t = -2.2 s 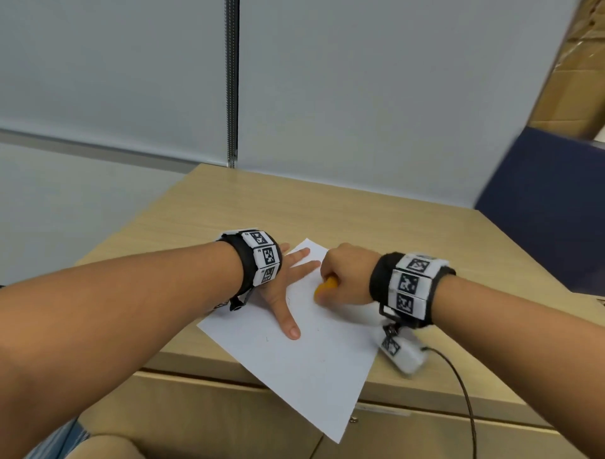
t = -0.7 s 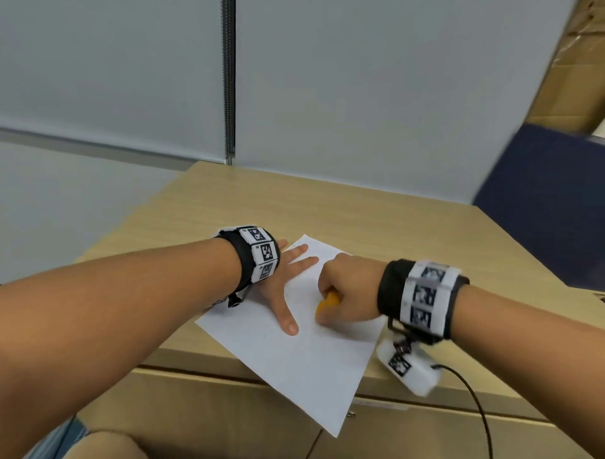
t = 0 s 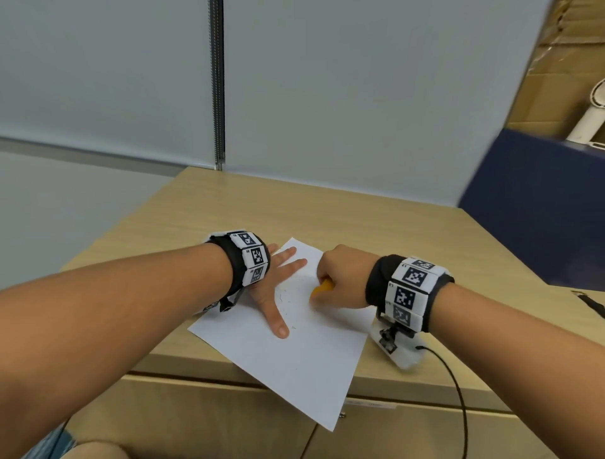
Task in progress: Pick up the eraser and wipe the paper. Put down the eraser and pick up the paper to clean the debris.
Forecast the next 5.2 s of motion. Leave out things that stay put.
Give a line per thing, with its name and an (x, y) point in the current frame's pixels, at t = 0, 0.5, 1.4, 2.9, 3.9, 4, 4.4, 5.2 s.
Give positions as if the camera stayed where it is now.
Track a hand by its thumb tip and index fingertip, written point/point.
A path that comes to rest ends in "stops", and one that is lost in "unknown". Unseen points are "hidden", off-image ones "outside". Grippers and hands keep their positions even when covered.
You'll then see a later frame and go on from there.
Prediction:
orange bone-shaped eraser: (323, 288) (327, 284) (301, 280) (320, 282) (302, 270) (303, 265) (315, 274) (377, 305)
white sheet of paper: (291, 328) (294, 327) (292, 330) (293, 327) (294, 329) (295, 329) (295, 322) (272, 331)
left hand: (280, 331)/(301, 257) (280, 333)/(300, 257) (282, 332)/(302, 259) (284, 333)/(300, 256) (283, 333)/(303, 260) (281, 332)/(303, 257) (285, 335)/(301, 257) (259, 332)/(294, 317)
right hand: (313, 294)/(339, 293) (318, 290)/(343, 284) (293, 291)/(314, 288) (315, 297)/(335, 285) (294, 281)/(312, 281) (297, 270)/(315, 269) (307, 271)/(329, 277) (355, 342)/(354, 303)

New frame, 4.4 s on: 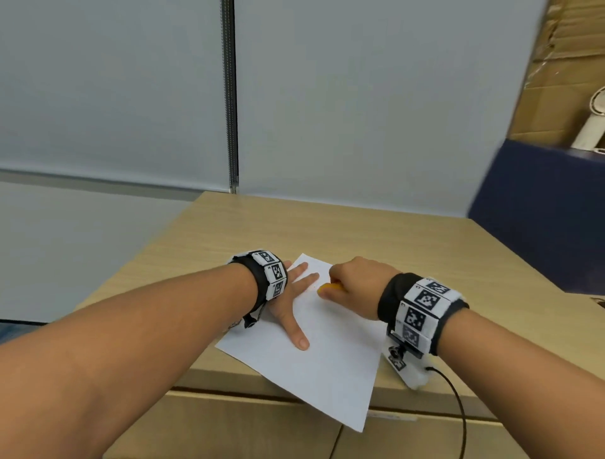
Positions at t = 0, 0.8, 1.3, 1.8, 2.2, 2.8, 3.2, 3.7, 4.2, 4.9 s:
orange bone-shaped eraser: (330, 288) (391, 311) (429, 325) stops
white sheet of paper: (312, 336) (291, 344) (249, 365) (210, 378) (151, 458) outside outside outside outside outside
left hand: (303, 348)/(315, 272) (279, 344)/(311, 330) (144, 399)/(167, 348) (125, 420)/(142, 380) outside outside outside outside outside outside
right hand: (322, 286)/(343, 291) (371, 353)/(368, 316) (332, 407)/(325, 369) (345, 385)/(344, 383) (266, 414)/(249, 409) outside outside outside outside outside

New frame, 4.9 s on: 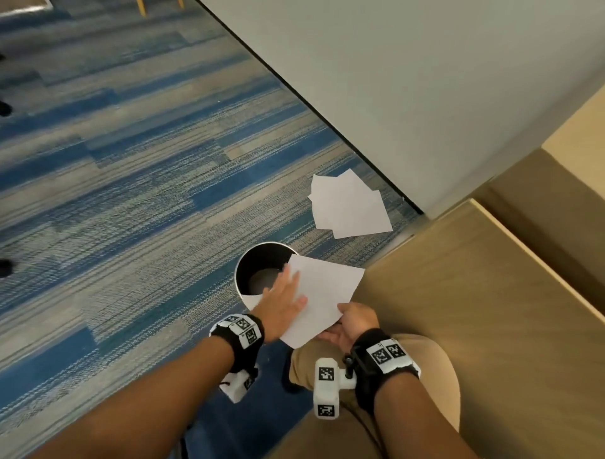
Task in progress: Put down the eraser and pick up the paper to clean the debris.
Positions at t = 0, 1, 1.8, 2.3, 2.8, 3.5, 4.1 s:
white sheet of paper: (310, 295) (311, 296) (321, 296) (335, 298) outside outside (314, 327)
left hand: (307, 292)/(296, 274) (302, 324)/(295, 300) (306, 320)/(308, 294) (276, 243)/(266, 228) (418, 297)/(428, 264) outside (306, 326)/(298, 293)
right hand: (338, 307)/(328, 302) (343, 308)/(332, 304) (342, 308)/(339, 303) (401, 302)/(378, 305) outside unknown

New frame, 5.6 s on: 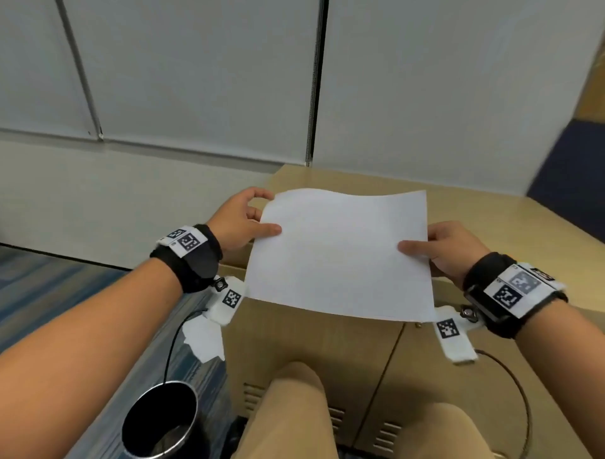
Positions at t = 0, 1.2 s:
white sheet of paper: (342, 254) (373, 239)
left hand: (277, 231)/(273, 201) (329, 233)/(321, 221)
right hand: (401, 246)/(401, 246) (426, 260)/(424, 249)

